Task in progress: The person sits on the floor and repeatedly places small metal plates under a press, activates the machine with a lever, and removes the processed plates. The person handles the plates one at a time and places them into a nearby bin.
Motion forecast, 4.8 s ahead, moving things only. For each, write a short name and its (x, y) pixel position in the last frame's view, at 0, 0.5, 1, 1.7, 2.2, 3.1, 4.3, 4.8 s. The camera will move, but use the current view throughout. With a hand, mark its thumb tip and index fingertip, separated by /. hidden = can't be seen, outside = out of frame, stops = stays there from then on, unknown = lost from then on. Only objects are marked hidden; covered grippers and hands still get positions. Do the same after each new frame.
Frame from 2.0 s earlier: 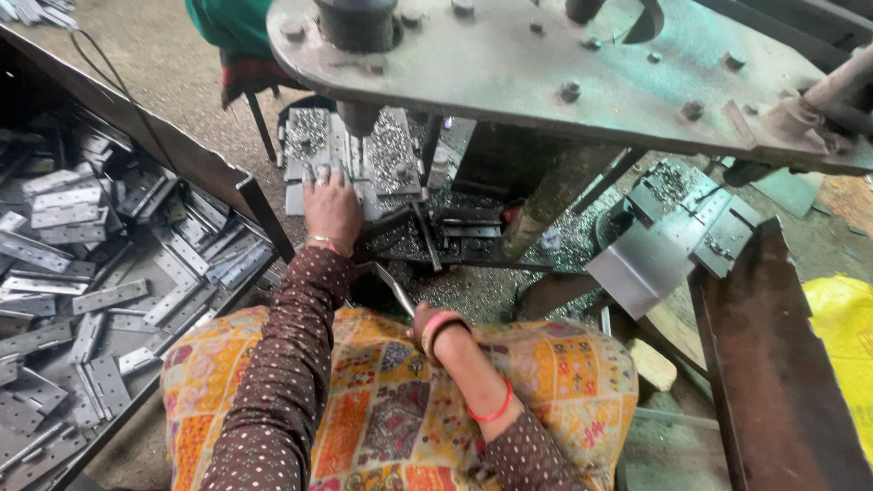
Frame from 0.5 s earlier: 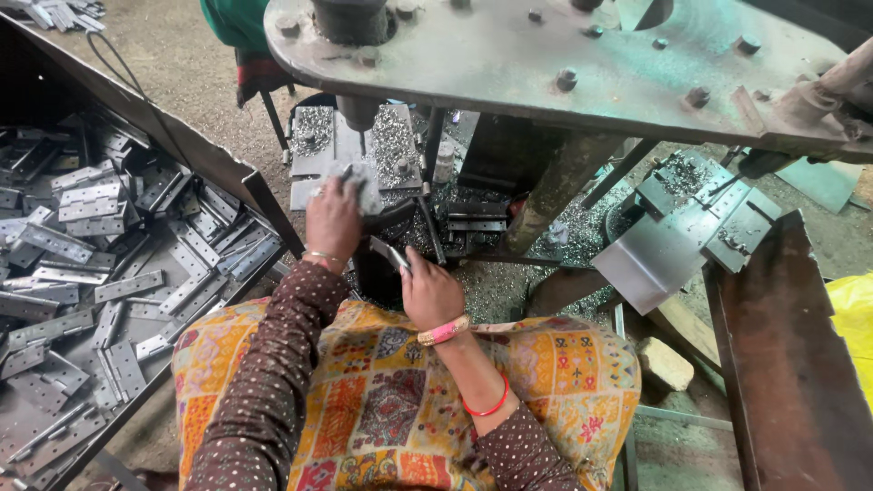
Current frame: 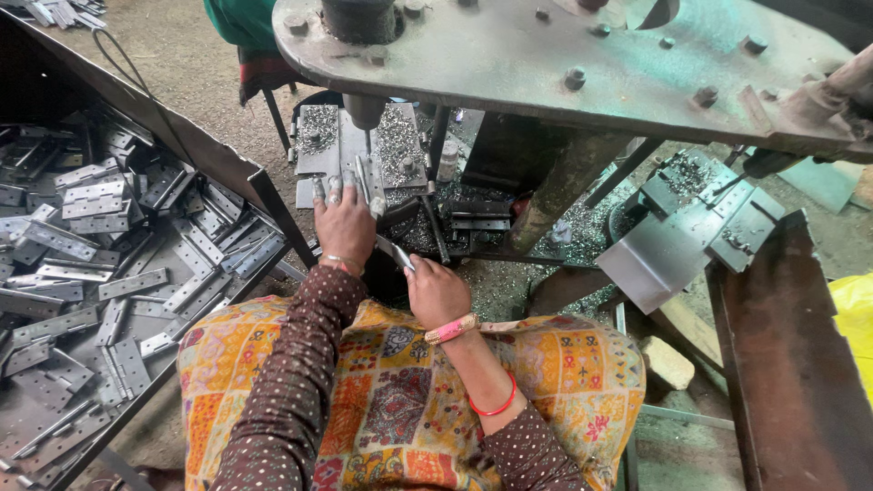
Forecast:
bent metal press lever: (397, 254) (400, 277) (398, 277) (400, 266) (400, 268) (383, 250) (387, 255) (396, 252)
steel hinge: (357, 180) (353, 169) (353, 167) (353, 149) (354, 137) stops
steel hinge: hidden hidden hidden hidden hidden hidden (205, 195) (353, 187)
left hand: (361, 211)/(355, 193) (350, 192)/(346, 172) (351, 195)/(348, 186) (356, 181)/(350, 182) (358, 179)/(354, 180) (199, 267)/(168, 253) (194, 219)/(183, 210) (348, 215)/(342, 182)
right hand: (407, 270)/(411, 256) (428, 308)/(435, 293) (411, 305)/(429, 296) (414, 303)/(431, 293) (416, 304)/(433, 297) (407, 254)/(403, 250) (411, 262)/(405, 258) (411, 263)/(407, 258)

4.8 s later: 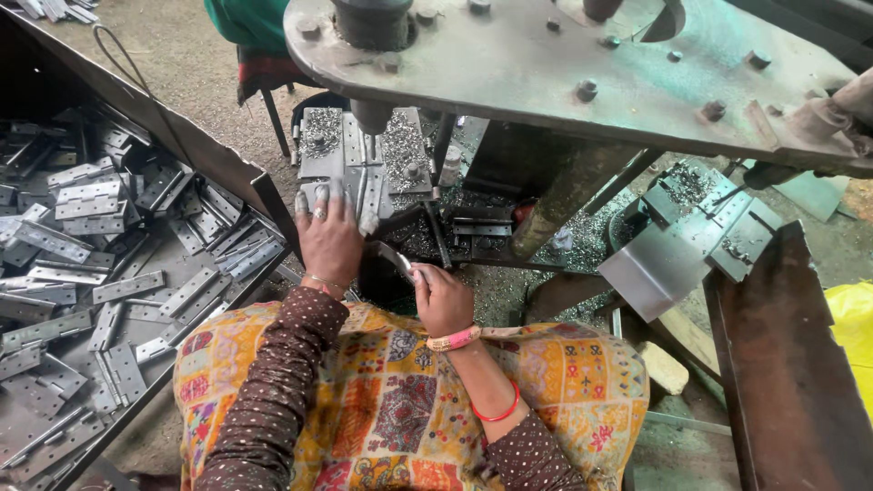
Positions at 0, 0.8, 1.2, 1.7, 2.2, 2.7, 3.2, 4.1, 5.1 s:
bent metal press lever: (402, 262) (404, 290) (402, 277) (402, 279) (401, 284) (401, 270) (401, 270) (399, 271) (404, 283)
steel hinge: (359, 195) (360, 174) (361, 163) (359, 151) (362, 147) (359, 172) (345, 197) (359, 185) (360, 178)
left hand: (353, 223)/(348, 189) (358, 205)/(350, 187) (358, 204)/(352, 199) (361, 187)/(353, 187) (362, 187)/(359, 188) (371, 221)/(360, 217) (360, 196)/(348, 205) (359, 207)/(356, 187) (355, 203)/(355, 185)
right hand: (417, 273)/(413, 268) (420, 333)/(427, 321) (421, 318)/(434, 301) (421, 321)/(431, 303) (424, 325)/(434, 310) (418, 277)/(420, 253) (422, 275)/(418, 257) (415, 283)/(414, 269) (416, 315)/(435, 306)

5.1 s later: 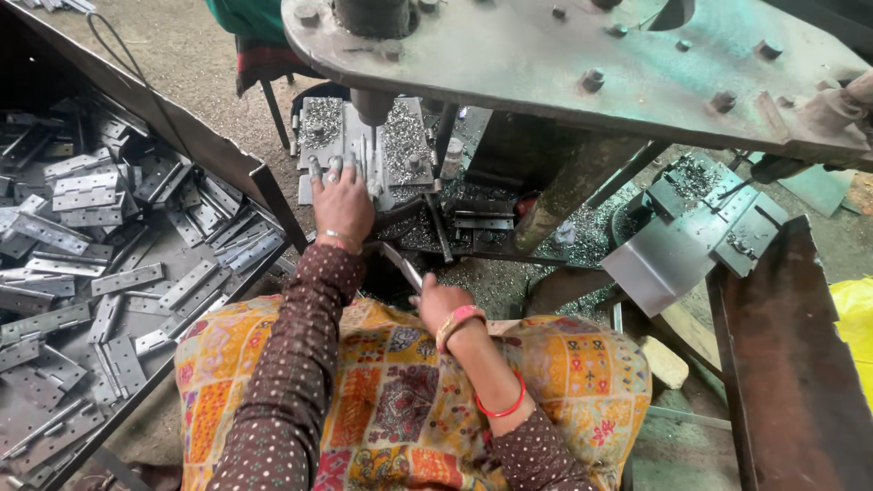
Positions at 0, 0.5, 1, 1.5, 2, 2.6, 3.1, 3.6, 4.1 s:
bent metal press lever: (406, 269) (410, 266) (409, 266) (416, 262) (390, 248) (393, 247) (400, 247) (402, 272) (401, 278)
steel hinge: (363, 161) (364, 142) (364, 133) (360, 120) stops
steel hinge: (187, 284) (187, 284) (187, 284) (187, 284) (185, 266) (190, 223) (362, 179) (359, 158) (359, 161)
left hand: (357, 187)/(357, 168) (361, 178)/(359, 171) (359, 173)/(360, 168) (354, 197)/(354, 181) (204, 290)/(174, 268) (213, 240)/(170, 222) (368, 220)/(358, 188) (358, 182)/(354, 168) (359, 189)/(354, 170)
right hand: (418, 300)/(437, 292) (419, 296)/(440, 291) (418, 297)/(440, 290) (418, 282)/(429, 265) (416, 253)/(411, 249) (417, 254)/(413, 250) (417, 257)/(415, 252) (417, 303)/(430, 294) (427, 325)/(439, 311)

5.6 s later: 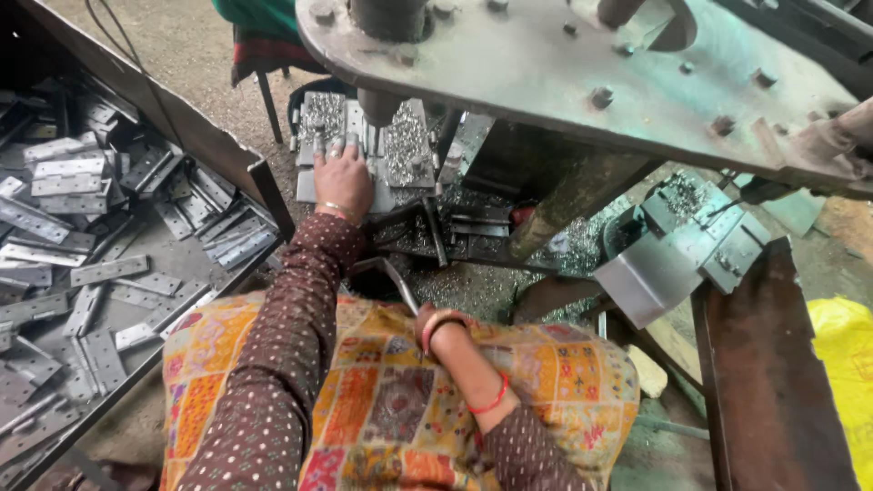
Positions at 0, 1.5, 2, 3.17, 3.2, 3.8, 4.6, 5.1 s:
bent metal press lever: (400, 284) (407, 260) (400, 288) (402, 273) (400, 271) (405, 284) (381, 258) (380, 262)
steel hinge: (362, 136) (372, 188) (359, 169) (360, 149) (358, 146) (363, 138) (353, 126) (353, 126)
steel hinge: hidden hidden hidden hidden hidden hidden (169, 308) (189, 300)
left hand: (366, 170)/(361, 166) (368, 217)/(364, 191) (356, 198)/(352, 188) (360, 185)/(354, 183) (360, 184)/(354, 184) (370, 171)/(361, 176) (109, 335)/(104, 313) (157, 311)/(143, 295)
right hand: (424, 328)/(433, 312) (421, 269)/(427, 242) (416, 323)/(432, 297) (415, 312)/(434, 304) (414, 310)/(434, 304) (416, 322)/(433, 313) (406, 263)/(403, 250) (408, 265)/(401, 258)

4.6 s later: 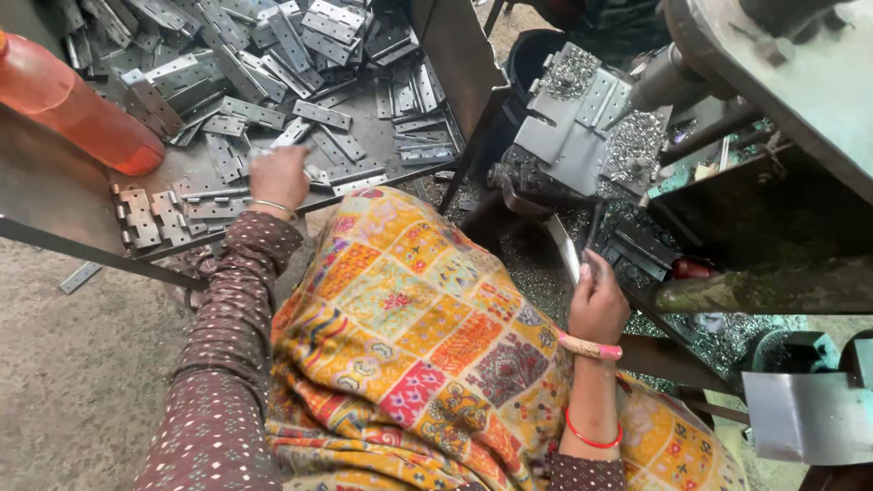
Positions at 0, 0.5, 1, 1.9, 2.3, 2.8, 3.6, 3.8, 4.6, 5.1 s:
bent metal press lever: (563, 245) (560, 249) (568, 251) (571, 260) (538, 268) (540, 270) (544, 273) (546, 273) (575, 255) (576, 259)
steel hinge: (352, 175) (366, 178) (395, 106) (590, 157) (589, 149) (594, 137) (610, 116) (606, 120) (590, 140) (586, 174)
left hand: (304, 170)/(310, 150) (336, 171)/(335, 152) (398, 123)/(390, 111) (568, 181)/(563, 169) (566, 174)/(570, 153) (568, 169)/(568, 158) (585, 146)/(578, 141) (580, 148)/(579, 136) (586, 159)/(580, 149) (559, 199)/(571, 172)
right hand: (587, 265)/(588, 251) (588, 268)/(583, 257) (587, 271)/(582, 261) (571, 279)/(578, 266) (529, 311)/(539, 311) (535, 321)/(536, 305) (534, 317)/(550, 311) (542, 314)/(558, 304) (589, 276)/(606, 257) (584, 274)/(596, 256)

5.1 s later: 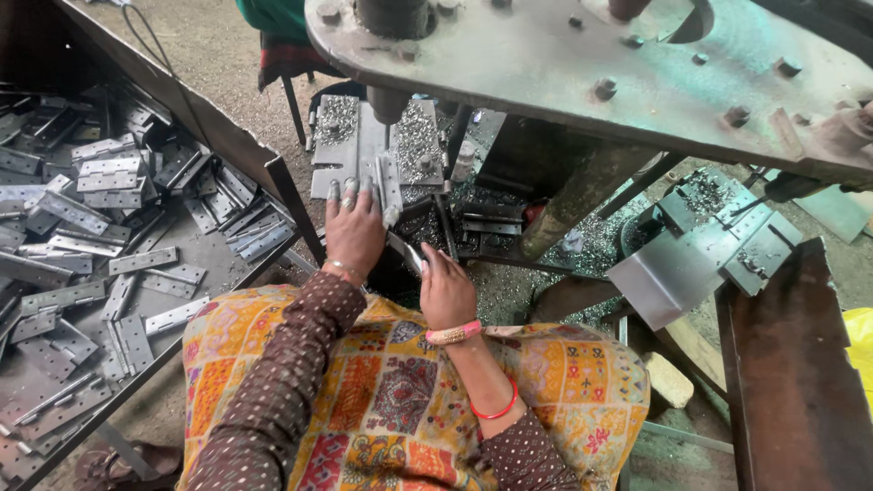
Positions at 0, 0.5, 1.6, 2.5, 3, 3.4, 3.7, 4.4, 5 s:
bent metal press lever: (411, 255) (413, 278) (414, 270) (389, 251) (387, 250) (393, 252) (397, 251) (408, 251) (410, 255)
steel hinge: (379, 183) (377, 161) (377, 148) (376, 118) stops
steel hinge: (177, 316) (177, 316) (177, 316) (177, 316) (166, 305) (171, 304) (167, 299) (349, 165) (376, 174)
left hand: (375, 213)/(372, 186) (372, 192)/(367, 175) (372, 185)/(370, 184) (143, 318)/(159, 300) (148, 319)/(157, 288) (151, 314)/(154, 290) (150, 318)/(152, 305) (337, 195)/(340, 162) (377, 205)/(371, 182)
right hand: (424, 264)/(426, 243) (424, 310)/(442, 304) (427, 307)/(442, 300) (413, 260)/(415, 247) (416, 259)/(414, 250) (417, 260)/(415, 252) (420, 259)/(418, 252) (422, 263)/(421, 255) (419, 267)/(421, 257)

